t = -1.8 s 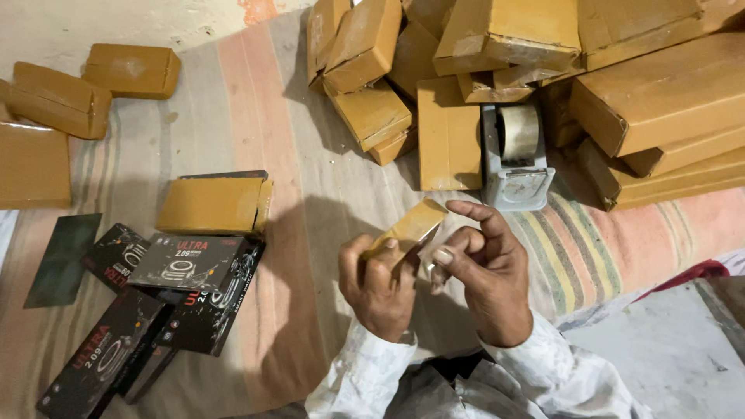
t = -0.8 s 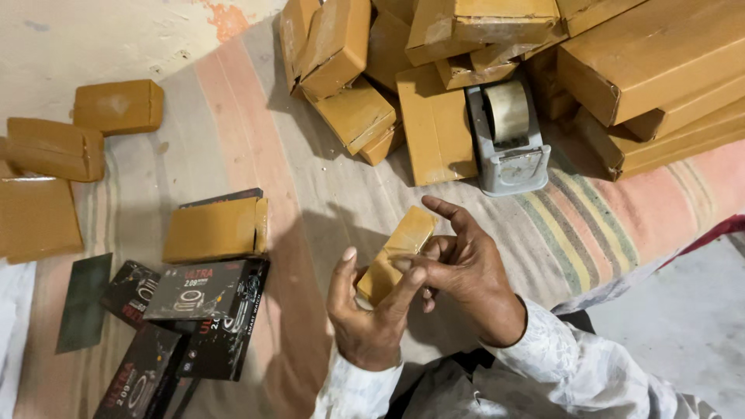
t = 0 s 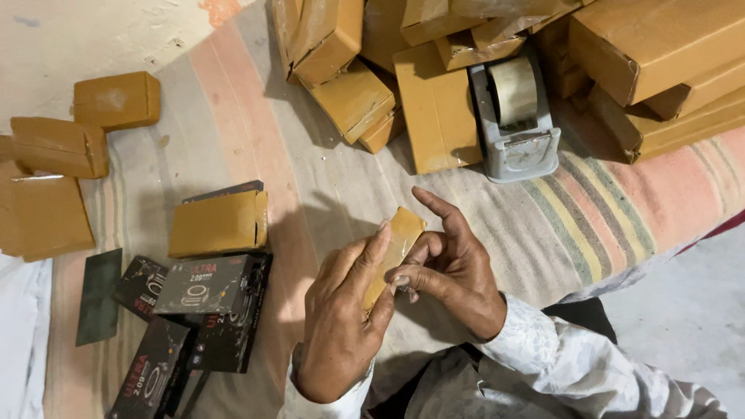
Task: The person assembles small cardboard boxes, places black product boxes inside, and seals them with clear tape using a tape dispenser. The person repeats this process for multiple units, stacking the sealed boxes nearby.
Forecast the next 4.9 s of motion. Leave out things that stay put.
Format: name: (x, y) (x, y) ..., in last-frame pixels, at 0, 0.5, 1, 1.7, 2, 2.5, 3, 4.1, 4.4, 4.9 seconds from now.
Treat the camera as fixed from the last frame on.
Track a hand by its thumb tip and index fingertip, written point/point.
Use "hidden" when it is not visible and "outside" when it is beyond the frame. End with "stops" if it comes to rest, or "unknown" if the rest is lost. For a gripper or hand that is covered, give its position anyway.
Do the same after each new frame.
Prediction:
small brown cardboard box: (392, 256) (380, 243) (347, 262) (363, 227) (363, 226) (362, 227) (360, 225) (370, 232) (368, 228) (363, 230)
strip of clear tape: (400, 249) (379, 249) hidden hidden hidden hidden hidden hidden hidden hidden
left hand: (389, 291)/(383, 224) (399, 249)/(361, 261) (322, 246)/(299, 245) (317, 217)/(322, 224) (322, 216)/(322, 222) (321, 214)/(316, 215) (319, 215)/(313, 218) (352, 207)/(342, 216) (354, 211)/(350, 207) (371, 244)/(348, 211)
right hand: (402, 273)/(418, 193) (377, 277)/(400, 194) (392, 283)/(419, 227) (377, 209)/(406, 174) (375, 207)/(403, 172) (373, 206)/(405, 173) (372, 206)/(405, 175) (365, 207)/(378, 197) (361, 207)/(369, 200) (375, 251)/(368, 209)

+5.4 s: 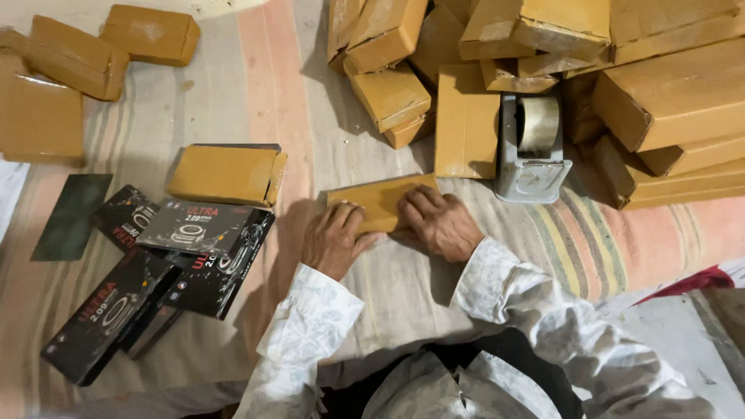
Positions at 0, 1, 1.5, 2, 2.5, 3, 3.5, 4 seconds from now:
small brown cardboard box: (382, 205) (378, 228) (377, 225) (377, 226) (374, 215) (382, 226) (395, 251) outside
left hand: (381, 238)/(361, 210) (394, 266)/(364, 225) (366, 252)/(354, 224) (367, 200)/(357, 205) (350, 228)/(319, 205) (370, 230)/(339, 215) (284, 252)/(300, 220) (335, 239)/(343, 241)
right hand: (395, 234)/(400, 201) (388, 279)/(398, 205) (411, 246)/(417, 217) (377, 204)/(394, 197) (414, 226)/(424, 187) (416, 204)/(434, 178) (441, 258)/(433, 257) (420, 55)/(429, 53)

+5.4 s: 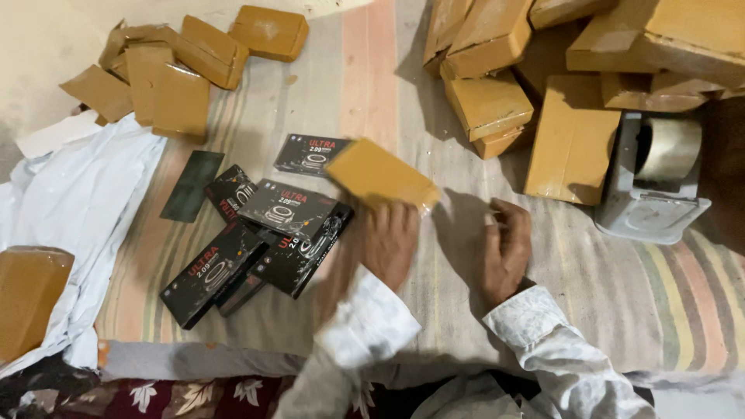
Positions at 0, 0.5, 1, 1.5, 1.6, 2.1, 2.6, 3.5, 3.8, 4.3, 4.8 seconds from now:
small brown cardboard box: (382, 177) (425, 209) (453, 233) (447, 244) (446, 253) (454, 261) (468, 247) (461, 247) (458, 250) (445, 249) (438, 248)
black ULTRA smartwatch box: (286, 208) (286, 208) (286, 208) (286, 208) (286, 208) (286, 208) (286, 208) (281, 205) (282, 207) (258, 149) (335, 267)
left hand: (401, 229)/(403, 207) (418, 248)/(405, 219) (456, 294)/(461, 197) (500, 286)/(388, 241) (483, 309)/(378, 241) (421, 260)/(424, 225) (421, 253)/(432, 225) (315, 237)/(320, 205) (285, 232)/(316, 191) (309, 176)/(244, 126) (390, 265)/(197, 275)
right hand: (490, 220)/(492, 200) (458, 244)/(478, 211) (516, 249)/(501, 209) (479, 218)/(486, 211) (479, 219)/(476, 225) (497, 228)/(497, 215) (498, 249)/(496, 223) (512, 237)/(492, 217) (512, 241)/(490, 222) (504, 238)/(479, 218) (495, 234)/(469, 214)

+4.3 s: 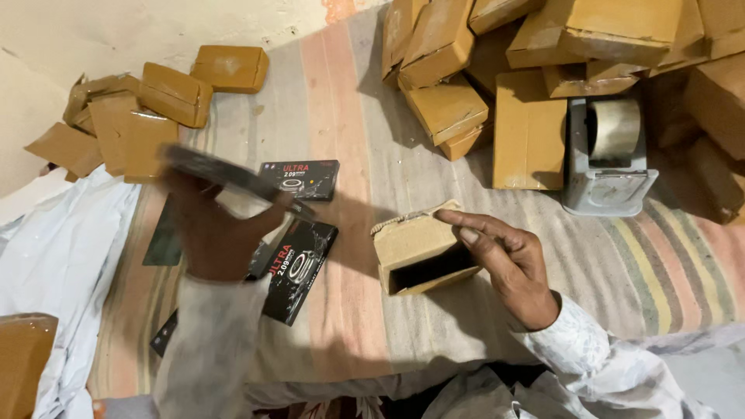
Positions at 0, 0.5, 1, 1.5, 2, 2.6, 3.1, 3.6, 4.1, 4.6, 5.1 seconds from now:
black ULTRA smartwatch box: (236, 182) (332, 289) (352, 279) (427, 258) (429, 240) (433, 247) hidden hidden hidden hidden hidden
left hand: (284, 200)/(215, 162) (354, 272)/(174, 306) (371, 262)/(230, 288) (441, 285)/(362, 251) (448, 257)/(382, 239) (400, 236)/(376, 225) (391, 245)/(395, 232) (398, 242)/(395, 232) (401, 229)/(409, 225) (408, 230)/(418, 225) (436, 246)/(420, 221)
right hand: (472, 234)/(448, 217) (463, 230)/(438, 216) (459, 236)/(430, 218) (474, 233)/(442, 215) (474, 241)/(469, 229) (463, 219)/(446, 215) (458, 235)/(446, 219) (461, 239)/(461, 230) (461, 239)/(463, 236) (463, 236)/(466, 229) (454, 245)/(456, 216)

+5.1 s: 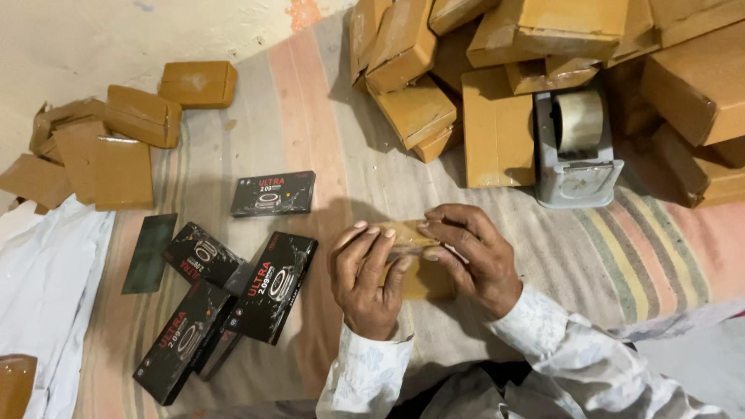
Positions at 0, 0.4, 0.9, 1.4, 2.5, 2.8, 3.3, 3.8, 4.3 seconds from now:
small brown cardboard box: (413, 260) (405, 243) (478, 203) (466, 250) (460, 257) (458, 256) (460, 252) (398, 285) (379, 287)
strip of clear tape: hidden hidden hidden hidden (592, 171) (581, 186) (577, 198) (537, 231) (441, 277)
left hand: (408, 253)/(391, 229) (443, 253)/(405, 224) (479, 246)/(484, 192) (560, 243)/(538, 201) (545, 194)/(521, 198) (534, 201)/(523, 195) (563, 189)/(529, 193) (469, 287)/(433, 231) (451, 287)/(400, 233)
right hand: (427, 250)/(426, 222) (441, 239)/(423, 220) (527, 235)/(511, 201) (615, 146)/(617, 163) (604, 172)/(610, 190) (599, 181)/(610, 198) (587, 186)/(594, 196) (542, 243)/(555, 250) (444, 280)/(457, 280)

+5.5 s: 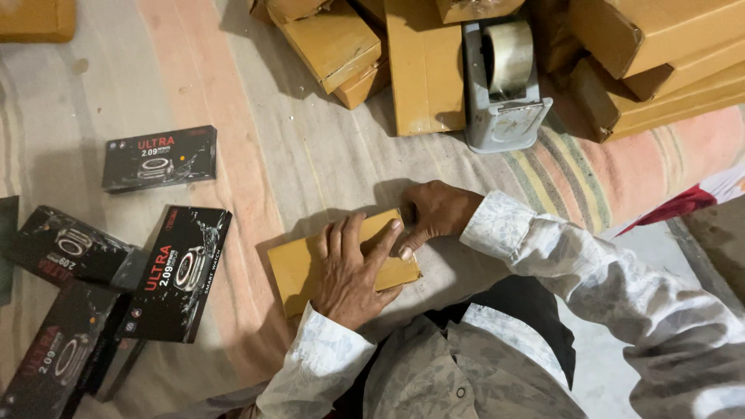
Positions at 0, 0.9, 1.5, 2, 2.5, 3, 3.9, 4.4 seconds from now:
small brown cardboard box: (343, 262) (372, 231) (348, 243) (318, 226) (355, 201) (365, 195) (355, 191) (361, 189)
strip of clear tape: (403, 239) (358, 211) (345, 235) hidden hidden hidden hidden hidden
left hand: (401, 287)/(397, 221) (401, 228)/(334, 191) (362, 243)/(321, 218) (276, 224)/(241, 203) (345, 189)/(318, 177) (337, 163)/(326, 172) (355, 184)/(320, 161) (360, 197)/(329, 162)
right hand: (407, 258)/(414, 220) (371, 214)/(387, 191) (370, 196)/(361, 186) (369, 206)/(382, 163) (357, 191)/(375, 159) (359, 165)/(368, 153) (360, 183)/(374, 159) (372, 192)/(371, 148)

